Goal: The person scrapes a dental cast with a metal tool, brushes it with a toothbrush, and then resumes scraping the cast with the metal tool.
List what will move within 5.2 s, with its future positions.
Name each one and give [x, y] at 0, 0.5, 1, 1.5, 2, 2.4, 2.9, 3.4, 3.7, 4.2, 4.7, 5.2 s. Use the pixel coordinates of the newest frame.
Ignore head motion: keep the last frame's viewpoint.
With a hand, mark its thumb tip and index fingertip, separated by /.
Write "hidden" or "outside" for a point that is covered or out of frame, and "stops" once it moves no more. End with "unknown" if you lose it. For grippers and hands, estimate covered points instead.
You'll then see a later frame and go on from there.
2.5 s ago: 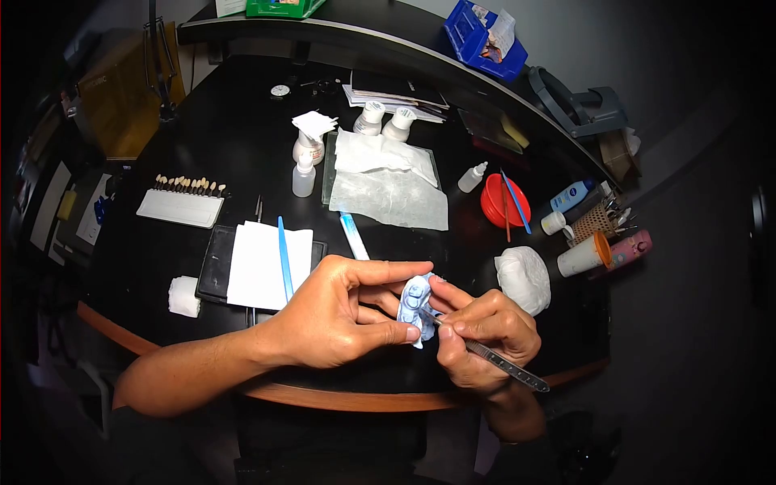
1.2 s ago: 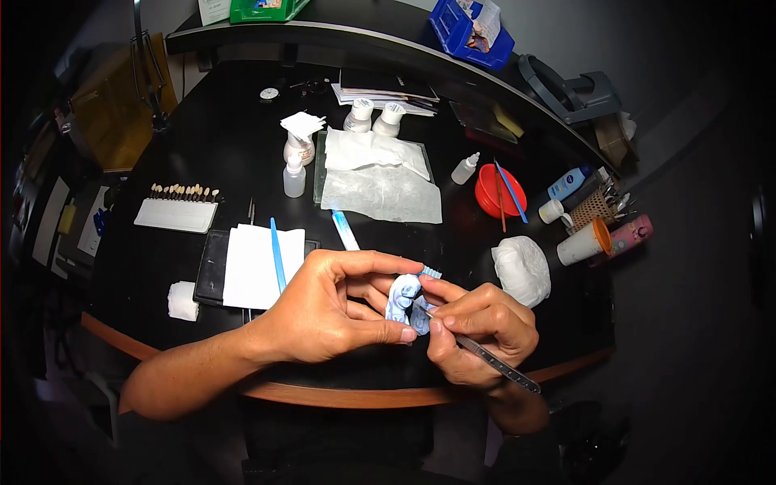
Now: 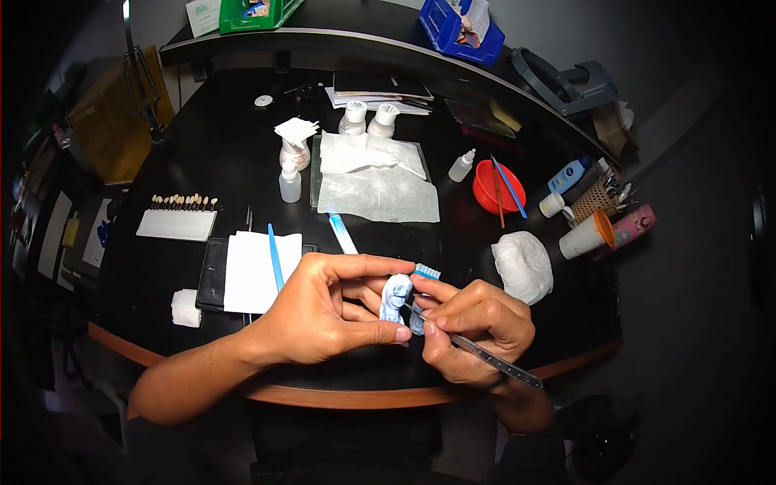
metal scraping tool: [477, 349] [472, 349] [455, 351] [457, 353] [457, 354] [463, 356] [478, 353] [476, 356] [473, 365] [461, 358] stops
left hand: [399, 336]/[414, 270] [399, 334]/[404, 267] [394, 335]/[392, 274] [398, 341]/[389, 286] [397, 343]/[390, 286] [399, 347]/[404, 289] [393, 355]/[414, 287] [396, 358]/[421, 277] [398, 355]/[424, 277] [395, 343]/[407, 268] [385, 332]/[401, 277] [387, 333]/[401, 275]
right hand: [423, 323]/[440, 321] [425, 326]/[438, 322] [409, 329]/[419, 328] [410, 334]/[421, 332] [410, 334]/[423, 334] [418, 336]/[428, 338] [431, 335]/[443, 337] [431, 334]/[447, 334] [425, 343]/[439, 342] [417, 338]/[424, 340] [410, 333]/[421, 338] [413, 334]/[432, 342]

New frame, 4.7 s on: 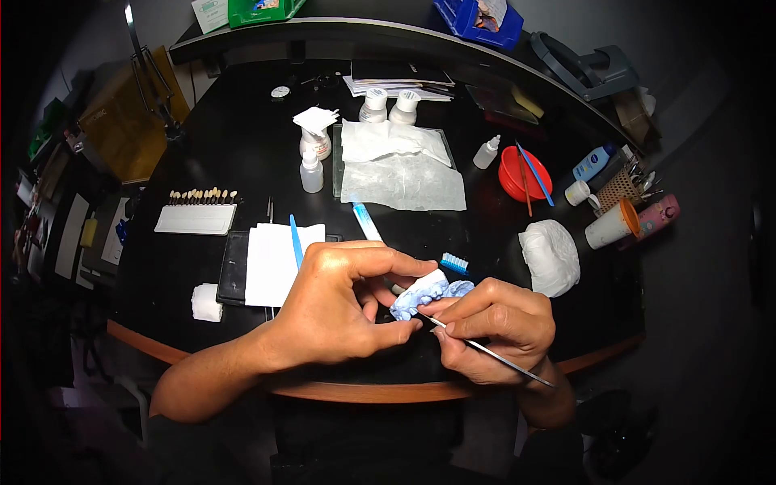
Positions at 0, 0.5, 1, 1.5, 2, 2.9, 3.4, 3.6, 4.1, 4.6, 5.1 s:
light blue dental cast: [418, 295] [420, 292] [424, 286] [422, 285] [423, 287] [424, 288] [425, 289] [422, 290] [420, 292] [410, 283] [430, 269]
metal scraping tool: [484, 350] [487, 353] [494, 352] [497, 355] [491, 354] [497, 357] [498, 360] [500, 360] [500, 362] [518, 357] [521, 331]
left hand: [412, 325]/[429, 268] [414, 326]/[428, 266] [427, 327]/[440, 251] [429, 323]/[427, 248] [431, 324]/[433, 249] unknown
right hand: [438, 327]/[449, 332] [441, 328]/[460, 336] [445, 323]/[458, 326] [447, 323]/[463, 330] [442, 325]/[457, 328] [449, 328]/[468, 336] [450, 329]/[470, 337] [451, 330]/[471, 338] [449, 334]/[470, 339] [472, 322]/[493, 317] [479, 296]/[498, 292]

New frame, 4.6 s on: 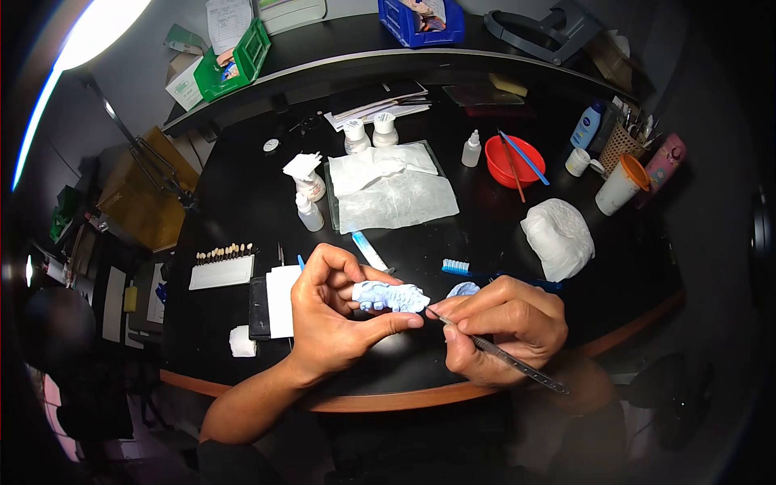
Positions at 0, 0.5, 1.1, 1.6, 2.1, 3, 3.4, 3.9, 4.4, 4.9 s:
light blue dental cast: [390, 297] [405, 281] [412, 307] [391, 289] [403, 280] [409, 294] [408, 296] stops
metal scraping tool: [497, 352] [500, 325] [488, 328] [482, 332] [475, 337] [486, 335] [482, 337] [481, 341] stops
left hand: [411, 319]/[361, 274] [396, 311]/[396, 276] [428, 340]/[419, 272] [403, 293]/[383, 270] [397, 294]/[394, 257] [410, 307]/[391, 284] [410, 311]/[392, 290] [414, 313]/[393, 292] [411, 313]/[394, 290] [414, 313]/[390, 301]
right hand: [447, 324]/[461, 317] [451, 298]/[466, 292] [445, 309]/[457, 302] [440, 314]/[455, 308] [433, 313]/[446, 308] [442, 308]/[456, 311] [430, 309]/[446, 311] [430, 314]/[445, 314] [431, 315]/[446, 315] [433, 320]/[451, 318]

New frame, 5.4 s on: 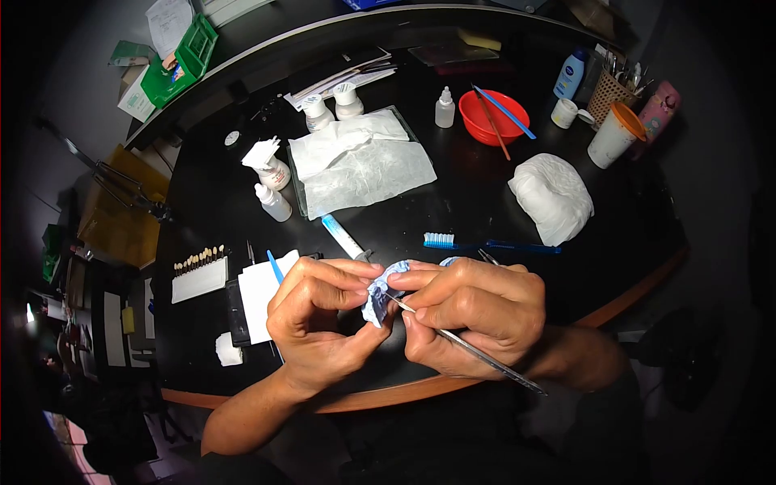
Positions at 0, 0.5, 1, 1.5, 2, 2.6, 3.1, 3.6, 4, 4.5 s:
metal scraping tool: [467, 346] [468, 346] [465, 354] [466, 354] [466, 356] [475, 349] [477, 348] [482, 345] [483, 341] [483, 338]
left hand: [394, 309]/[359, 302] [397, 310]/[362, 304] [393, 311]/[358, 309] [396, 311]/[357, 308] [395, 318]/[355, 312] [392, 320]/[359, 302] [389, 324]/[358, 305] [386, 326]/[362, 296] [381, 323]/[365, 289] [375, 318]/[370, 281]
right hand: [415, 312]/[423, 311] [414, 314]/[425, 312] [407, 318]/[427, 323] [408, 321]/[430, 328] [407, 327]/[432, 333] [412, 321]/[435, 329] [414, 323]/[439, 325] [417, 322]/[441, 326] [418, 320]/[438, 322] [418, 319]/[436, 320]

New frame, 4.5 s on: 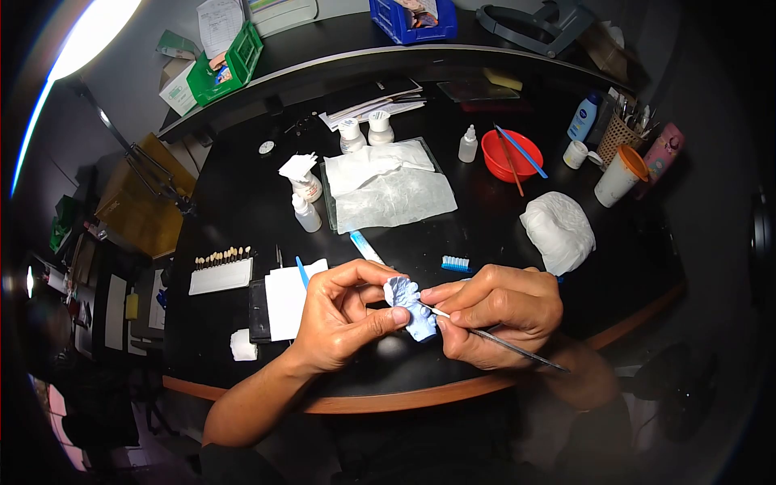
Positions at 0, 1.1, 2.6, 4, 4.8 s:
metal scraping tool: [495, 339] [495, 350] [493, 360] [499, 349] [494, 338]
left hand: [401, 321]/[400, 288] [395, 306]/[417, 286] [422, 327]/[385, 324] [417, 337]/[385, 320] [396, 302]/[412, 264]

